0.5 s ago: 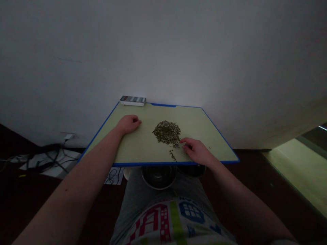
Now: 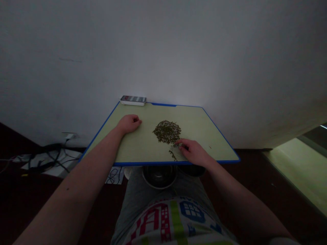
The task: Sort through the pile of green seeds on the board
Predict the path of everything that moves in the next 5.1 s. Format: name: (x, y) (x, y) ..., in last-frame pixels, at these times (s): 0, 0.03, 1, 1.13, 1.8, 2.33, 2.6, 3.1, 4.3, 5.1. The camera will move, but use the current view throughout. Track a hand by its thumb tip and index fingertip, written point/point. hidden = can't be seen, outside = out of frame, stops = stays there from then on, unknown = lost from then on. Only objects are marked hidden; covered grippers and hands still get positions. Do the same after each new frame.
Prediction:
clear plastic scraper: (176, 148) (176, 148) (171, 156) (171, 151) (164, 152) (155, 146) (147, 153) (155, 155) (190, 138) (186, 147)
small cluster of green seeds: (173, 155) (173, 155) (164, 158) (164, 158) (163, 159) (162, 160) (162, 160) (162, 162) hidden hidden
right hand: (181, 147)/(175, 144) (181, 147)/(175, 144) (175, 153)/(171, 148) (176, 148)/(171, 143) (169, 150)/(166, 149) (166, 145)/(156, 143) (155, 148)/(145, 149) (162, 150)/(153, 150) (199, 141)/(193, 138) (192, 148)/(188, 145)

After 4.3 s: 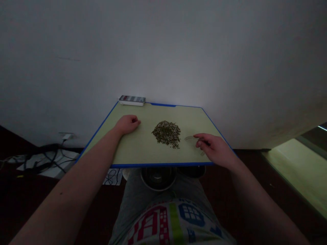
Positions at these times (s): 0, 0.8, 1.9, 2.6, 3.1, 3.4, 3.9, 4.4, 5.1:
clear plastic scraper: (190, 140) (185, 148) (184, 142) (183, 144) stops
right hand: (199, 143)/(192, 139) (192, 150)/(188, 146) (190, 142)/(186, 139) (190, 145)/(184, 141) (191, 146)/(185, 141) stops

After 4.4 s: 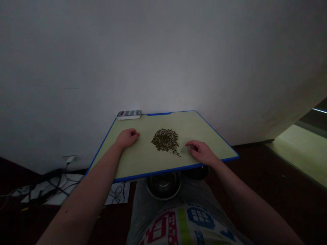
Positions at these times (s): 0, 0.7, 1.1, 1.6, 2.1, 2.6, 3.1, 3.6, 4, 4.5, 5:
clear plastic scraper: (185, 149) (184, 149) (183, 149) (182, 151) (183, 149) (182, 150) (185, 149) (186, 146) (184, 148) (192, 142) (193, 144)
right hand: (191, 150)/(186, 146) (190, 149)/(185, 145) (189, 150)/(183, 146) (188, 151)/(182, 147) (189, 150)/(184, 146) (187, 151)/(182, 147) (190, 150)/(186, 146) (191, 147)/(188, 142) (189, 148)/(186, 143) (195, 142)/(193, 137) (198, 146)/(195, 142)

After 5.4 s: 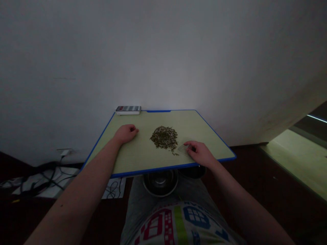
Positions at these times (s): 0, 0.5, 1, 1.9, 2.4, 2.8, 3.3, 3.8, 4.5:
clear plastic scraper: (182, 148) (179, 148) (178, 149) (173, 149) (173, 152) (175, 152) (175, 152) (170, 152) (167, 156)
small cluster of green seeds: (175, 154) (175, 154) (175, 154) (174, 154) (174, 158) (174, 158) (174, 158) (173, 159) (167, 162)
right hand: (188, 149)/(184, 145) (184, 149)/(180, 145) (183, 149)/(178, 145) (178, 148)/(172, 144) (180, 151)/(174, 147) (181, 153)/(175, 149) (180, 150)/(175, 147) (177, 152)/(170, 148) (170, 155)/(169, 151)

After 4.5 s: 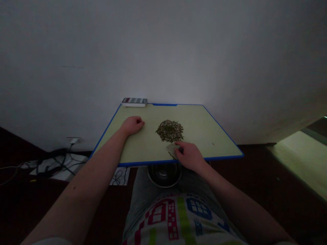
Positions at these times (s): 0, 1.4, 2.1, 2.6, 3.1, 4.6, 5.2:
clear plastic scraper: (172, 150) (157, 152) (160, 154) (191, 146) (172, 153) (189, 147) (200, 142)
small cluster of green seeds: (173, 156) (165, 158) hidden hidden hidden hidden hidden
right hand: (176, 149)/(175, 145) (164, 148)/(156, 148) (168, 150)/(161, 149) (198, 148)/(195, 146) (176, 163)/(172, 158) (192, 157)/(188, 154) (202, 150)/(198, 150)

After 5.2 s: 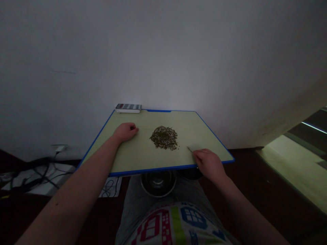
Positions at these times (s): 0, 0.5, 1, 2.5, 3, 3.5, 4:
clear plastic scraper: (193, 148) (191, 144) (188, 146) (185, 150) (183, 148) (183, 149) (186, 150)
right hand: (196, 156)/(192, 156) (193, 149)/(190, 150) (191, 152)/(188, 152) (190, 156)/(184, 156) (188, 154)/(183, 154) (188, 154)/(182, 154) (191, 156)/(187, 156)

